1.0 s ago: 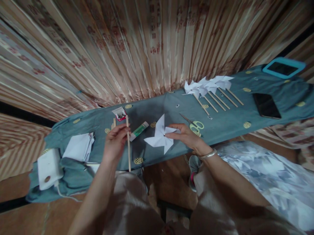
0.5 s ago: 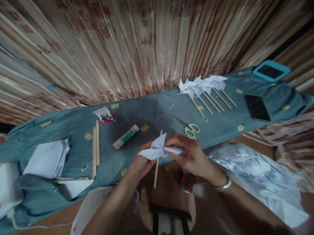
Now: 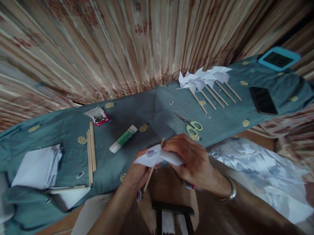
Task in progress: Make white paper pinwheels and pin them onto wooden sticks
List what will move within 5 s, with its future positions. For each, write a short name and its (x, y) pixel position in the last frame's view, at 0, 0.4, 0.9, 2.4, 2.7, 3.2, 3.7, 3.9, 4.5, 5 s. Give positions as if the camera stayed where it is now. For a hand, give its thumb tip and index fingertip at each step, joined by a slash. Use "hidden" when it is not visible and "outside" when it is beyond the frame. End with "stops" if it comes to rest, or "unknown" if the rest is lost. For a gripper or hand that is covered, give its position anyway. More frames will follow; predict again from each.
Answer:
white paper pinwheel: (158, 155) (160, 154) (160, 154) (162, 143) (162, 140) (160, 139) (166, 135) (170, 132) (168, 139) (166, 150)
wooden stick: (153, 167) (154, 166) (153, 167) (151, 166) (150, 166) (148, 172) (158, 169) (164, 165) (168, 174) (168, 185)
left hand: (162, 157)/(156, 158) (162, 155)/(155, 159) (161, 156)/(154, 161) (161, 156)/(155, 159) (160, 150)/(156, 157) (161, 149)/(157, 153) (168, 155)/(165, 150) (171, 159)/(169, 154) (173, 167)/(173, 162) (172, 179)/(172, 173)
right hand: (167, 156)/(164, 155) (167, 154)/(165, 151) (169, 154)/(165, 153) (166, 145)/(166, 147) (162, 141)/(164, 141) (161, 140)/(162, 139) (167, 136)/(166, 134) (170, 134)/(171, 132) (168, 140)/(170, 138) (165, 151)/(169, 150)

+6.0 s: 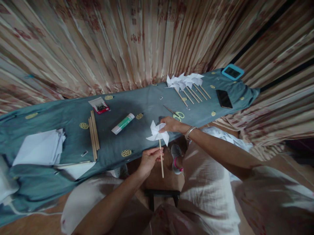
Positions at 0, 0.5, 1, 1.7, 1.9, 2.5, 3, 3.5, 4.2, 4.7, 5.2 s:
wooden stick: (161, 155) (161, 155) (163, 154) (168, 152) (168, 153) (166, 154) (166, 153) (164, 154) (160, 155) stops
left hand: (165, 150)/(164, 149) (166, 150)/(164, 148) (167, 150)/(166, 149) (171, 148)/(170, 149) (171, 148)/(170, 149) (170, 147)/(169, 149) (169, 147)/(168, 149) (167, 148)/(166, 149) (162, 151)/(162, 150) stops

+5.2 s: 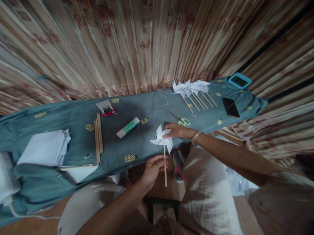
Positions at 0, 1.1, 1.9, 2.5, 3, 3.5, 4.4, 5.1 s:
white paper pinwheel: (162, 138) (163, 138) (162, 138) (162, 139) (162, 138) (162, 138) (165, 134) (165, 112)
wooden stick: (165, 163) (160, 162) (161, 162) (162, 162) (160, 162) (163, 161) (166, 160) (165, 135)
left hand: (169, 160)/(168, 158) (164, 159)/(165, 158) (165, 159)/(165, 158) (167, 159)/(166, 159) (166, 159)/(165, 158) (168, 159)/(166, 157) (171, 157)/(170, 155) (170, 134)/(167, 133)
right hand: (163, 139)/(164, 136) (162, 140)/(164, 136) (163, 138)/(164, 135) (163, 139)/(164, 136) (163, 139)/(164, 135) (163, 138)/(163, 134) (164, 134)/(166, 132) (176, 108)/(172, 111)

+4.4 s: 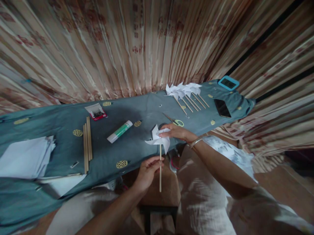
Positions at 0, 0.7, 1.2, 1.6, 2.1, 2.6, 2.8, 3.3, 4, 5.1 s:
white paper pinwheel: (159, 137) (158, 114) (154, 109) (152, 108) (152, 108) (155, 109) (161, 111) (157, 109) (155, 107) (161, 111)
wooden stick: (160, 164) (158, 138) (153, 131) (152, 130) (152, 130) (153, 132) (156, 134) (154, 131) (152, 130) (155, 133)
left hand: (165, 161)/(164, 159) (164, 137)/(161, 136) (157, 131)/(155, 129) (156, 130)/(153, 128) (155, 130)/(153, 128) (158, 131)/(155, 129) (160, 134)/(157, 131) (159, 131)/(156, 129) (157, 129)/(154, 128) (159, 133)/(157, 131)
right hand: (158, 137)/(160, 135) (168, 110)/(166, 113) (162, 114)/(163, 118) (161, 113)/(161, 118) (156, 118)/(157, 122) (175, 103)/(174, 108) (172, 103)/(170, 110) (166, 111)/(166, 114) (160, 119)/(160, 123) (168, 110)/(169, 112)

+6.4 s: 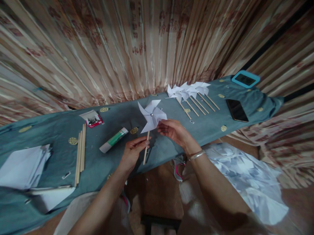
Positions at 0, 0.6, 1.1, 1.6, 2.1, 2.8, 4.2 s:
white paper pinwheel: (152, 115) (156, 117) (156, 118) (155, 118) (156, 118) (151, 115) (162, 122)
wooden stick: (147, 140) (150, 143) (150, 142) (149, 143) (150, 143) (147, 140) (152, 146)
left hand: (152, 141)/(150, 137) (154, 144)/(153, 140) (154, 143)/(153, 140) (154, 144)/(153, 140) (154, 144)/(154, 140) (151, 141)/(150, 137) (157, 147)/(156, 144)
right hand: (159, 121)/(158, 124) (159, 122)/(160, 122) (154, 128)/(156, 125) (170, 111)/(170, 116) (167, 114)/(168, 117) (159, 123)/(163, 127) (174, 108)/(171, 114)

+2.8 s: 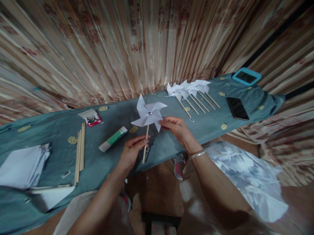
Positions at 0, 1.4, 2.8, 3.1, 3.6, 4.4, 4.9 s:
white paper pinwheel: (150, 114) (162, 120) (158, 120) (157, 119) (154, 119) (148, 120) (150, 129)
wooden stick: (146, 139) (151, 145) (150, 144) (149, 143) (145, 137) (139, 135) (142, 130)
left hand: (151, 139)/(149, 136) (156, 145)/(155, 142) (154, 145)/(153, 142) (154, 144)/(153, 141) (149, 138)/(150, 140) (140, 138)/(140, 135) (137, 132)/(139, 129)
right hand: (158, 122)/(162, 125) (174, 107)/(171, 112) (159, 121)/(160, 120) (158, 121)/(159, 120) (153, 120)/(157, 119) (148, 122)/(149, 121) (149, 131)/(150, 129)

